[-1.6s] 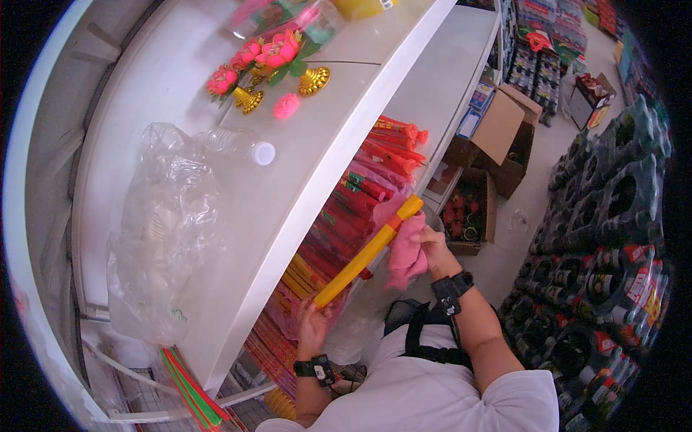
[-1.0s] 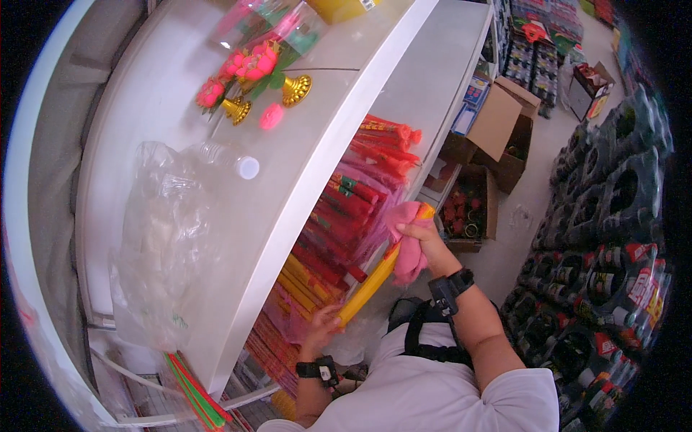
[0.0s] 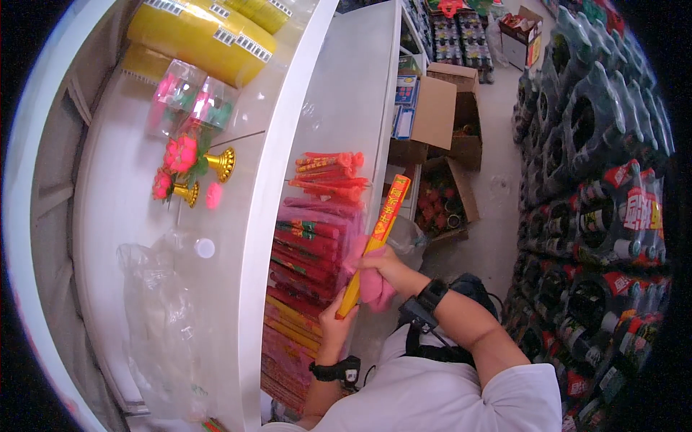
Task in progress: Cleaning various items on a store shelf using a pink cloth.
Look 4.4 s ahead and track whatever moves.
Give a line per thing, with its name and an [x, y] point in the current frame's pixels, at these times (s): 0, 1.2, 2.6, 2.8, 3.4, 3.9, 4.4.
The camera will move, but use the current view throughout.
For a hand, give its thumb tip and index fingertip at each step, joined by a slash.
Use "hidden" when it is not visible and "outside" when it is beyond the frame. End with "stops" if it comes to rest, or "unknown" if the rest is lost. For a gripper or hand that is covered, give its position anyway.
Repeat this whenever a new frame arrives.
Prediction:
pink cloth: [373, 283] [376, 292] [374, 327] [372, 333] [366, 318] [376, 303] [379, 300]
yellow incense pack: [374, 246] [363, 247] [316, 319] [322, 322] [307, 320] [305, 315] [314, 331]
left hand: [356, 307]/[344, 289] [366, 307]/[356, 293] [305, 308]/[310, 303] [319, 313]/[322, 307] [321, 324]/[321, 313] [320, 317]/[305, 313] [312, 343]/[291, 346]
right hand: [359, 260]/[355, 258] [360, 259]/[361, 248] [353, 333]/[352, 325] [349, 342]/[351, 333] [344, 308]/[347, 311] [352, 282]/[353, 289] [355, 281]/[355, 286]

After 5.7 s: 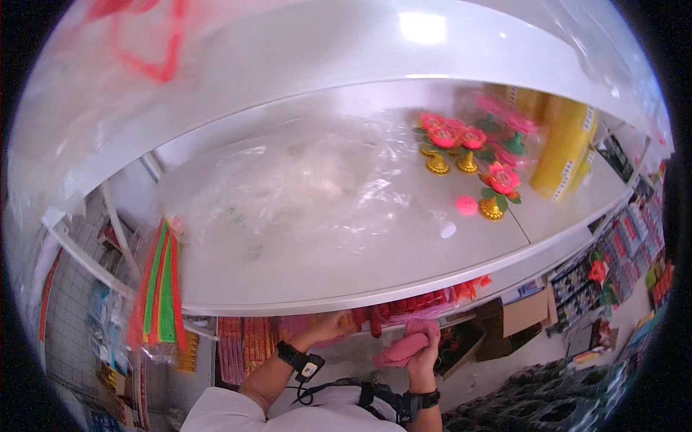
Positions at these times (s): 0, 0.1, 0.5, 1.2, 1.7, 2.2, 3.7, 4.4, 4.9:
pink cloth: [408, 345] [409, 345] [363, 335] [283, 316] [305, 287] [436, 259] [382, 272] [358, 283] [239, 285]
left hand: [349, 332]/[349, 315] [355, 352]/[362, 327] [352, 367]/[350, 328] [253, 325]/[236, 315] [320, 316]/[311, 285] [453, 281]/[453, 256] [393, 281]/[389, 265] [361, 306]/[361, 277] [228, 290]/[227, 267]
right hand: [434, 330]/[425, 322] [435, 332]/[428, 321] [383, 334]/[380, 304] [323, 326]/[340, 299] [328, 309]/[333, 283] [463, 263]/[465, 253] [408, 284]/[411, 268] [389, 295]/[398, 277] [242, 301]/[239, 285]

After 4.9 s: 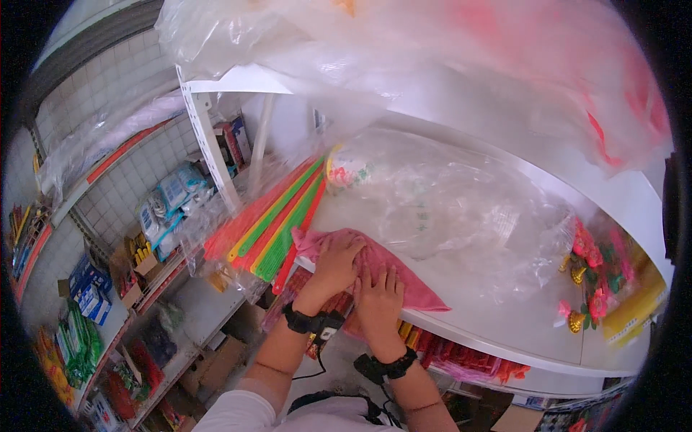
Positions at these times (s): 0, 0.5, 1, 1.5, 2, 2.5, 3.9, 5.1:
pink cloth: [368, 265] [426, 308] [516, 342] [431, 311] [368, 278] [504, 336] [369, 276] [461, 319]
left hand: [352, 262]/[364, 242] [411, 319]/[420, 298] [516, 358]/[527, 346] [417, 324]/[420, 311] [359, 283]/[358, 277] [496, 352]/[503, 343] [347, 274]/[344, 268] [439, 324]/[450, 316]
right hand: [363, 281]/[371, 266] [426, 334]/[431, 321] [528, 362]/[537, 354] [434, 330]/[445, 321] [374, 298]/[384, 284] [517, 355]/[525, 347] [363, 290]/[372, 283] [459, 336]/[473, 331]

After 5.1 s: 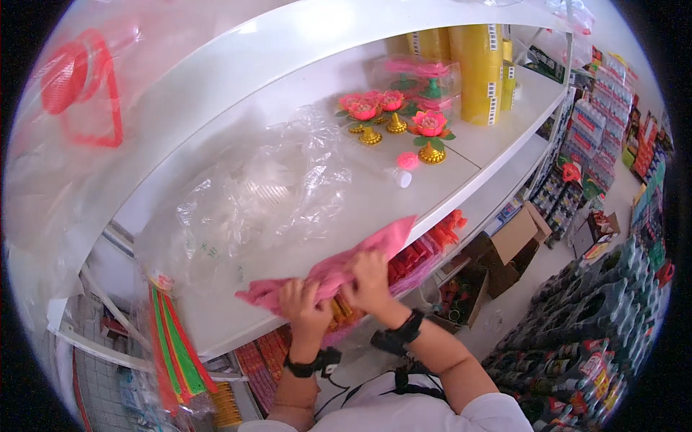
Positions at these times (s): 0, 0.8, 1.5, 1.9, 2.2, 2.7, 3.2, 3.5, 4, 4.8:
pink cloth: [330, 272] [311, 370] [306, 371] [324, 367] [344, 347] [390, 324] [447, 283] [462, 271] [487, 264] [474, 272]
left hand: [321, 293]/[317, 282] [297, 377]/[297, 370] [295, 376]/[293, 360] [308, 370]/[309, 371] [331, 356]/[324, 343] [380, 323]/[372, 312] [437, 271]/[429, 267] [445, 266]/[437, 264] [401, 260]/[388, 252] [393, 277]/[389, 268]
right hand: [348, 281]/[348, 269] [317, 350]/[319, 351] [314, 369]/[316, 373] [334, 358]/[337, 354] [351, 341]/[360, 339] [396, 323]/[394, 301] [458, 302]/[446, 294] [480, 277]/[458, 261] [498, 265]/[479, 257] [484, 270]/[465, 258]

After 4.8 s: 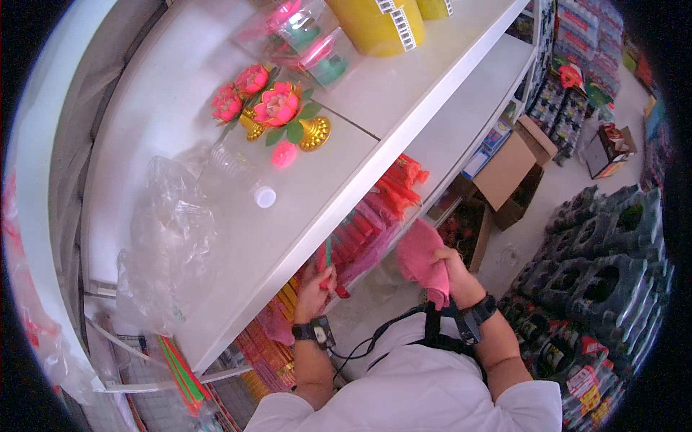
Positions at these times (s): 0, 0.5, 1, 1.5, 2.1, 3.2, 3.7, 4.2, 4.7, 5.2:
pink cloth: [424, 259] [390, 273] [373, 281] [376, 273] [408, 211] hidden [400, 208] [529, 177] [517, 183] [496, 193]
red incense pack with green label: [325, 257] [372, 237] [373, 232] [395, 235] [387, 254] [328, 267] [368, 243] [392, 237] [419, 230] [451, 220]
left hand: [331, 271]/[330, 258] [350, 275]/[363, 270] [350, 273]/[359, 266] [372, 279]/[373, 269] [358, 289]/[362, 283] [310, 283]/[319, 278] [353, 266]/[350, 259] [479, 205]/[475, 201] [488, 208]/[485, 203] [414, 230]/[412, 217]
right hand: [434, 258]/[413, 239] [400, 257]/[377, 248] [373, 271]/[373, 246] [376, 256]/[380, 241] [405, 201]/[405, 195] [360, 209]/[374, 198] [396, 184]/[392, 178] [514, 187]/[510, 167] [518, 181]/[512, 167] [505, 190]/[487, 173]

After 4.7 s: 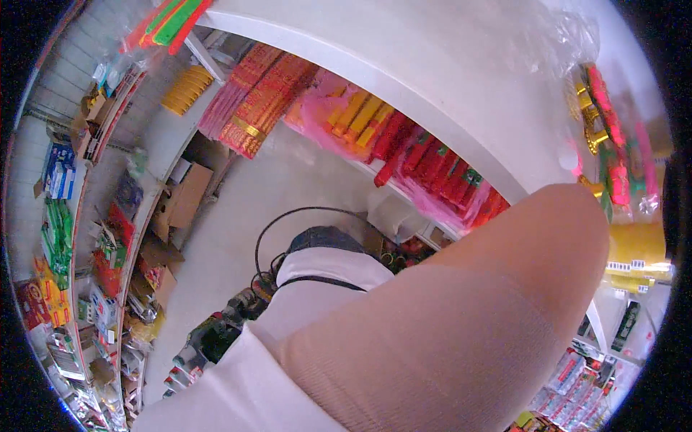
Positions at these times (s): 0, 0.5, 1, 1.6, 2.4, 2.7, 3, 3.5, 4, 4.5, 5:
pink cloth: [492, 331] [499, 326] [463, 270] [488, 319] [448, 330] [447, 332] [443, 337] [452, 339] [439, 341] [448, 315] [473, 297]
red incense pack with green label: [479, 272] [491, 302] [489, 283] [462, 294] [413, 151] hidden hidden hidden hidden hidden hidden
red incense pack with green label: hidden hidden hidden hidden [502, 226] [502, 226] [502, 226] [502, 226] [508, 223] [494, 206] [501, 293]
left hand: [487, 320]/[490, 316] [501, 286]/[508, 280] [466, 254]/[461, 252] [432, 266]/[431, 254] [427, 146]/[421, 137] [425, 174]/[441, 152] [430, 173]/[438, 157] [438, 194]/[462, 182] [456, 186]/[468, 182] [417, 122]/[422, 132] [428, 207]/[427, 201]
right hand: [489, 328]/[495, 319] [503, 334]/[511, 315] [476, 267]/[483, 261] [500, 324]/[502, 319] [458, 344]/[460, 332] [457, 345]/[459, 335] [454, 351]/[455, 340] [459, 352]/[460, 344] [448, 352]/[449, 343] [456, 326]/[460, 309] [477, 302]/[484, 284]

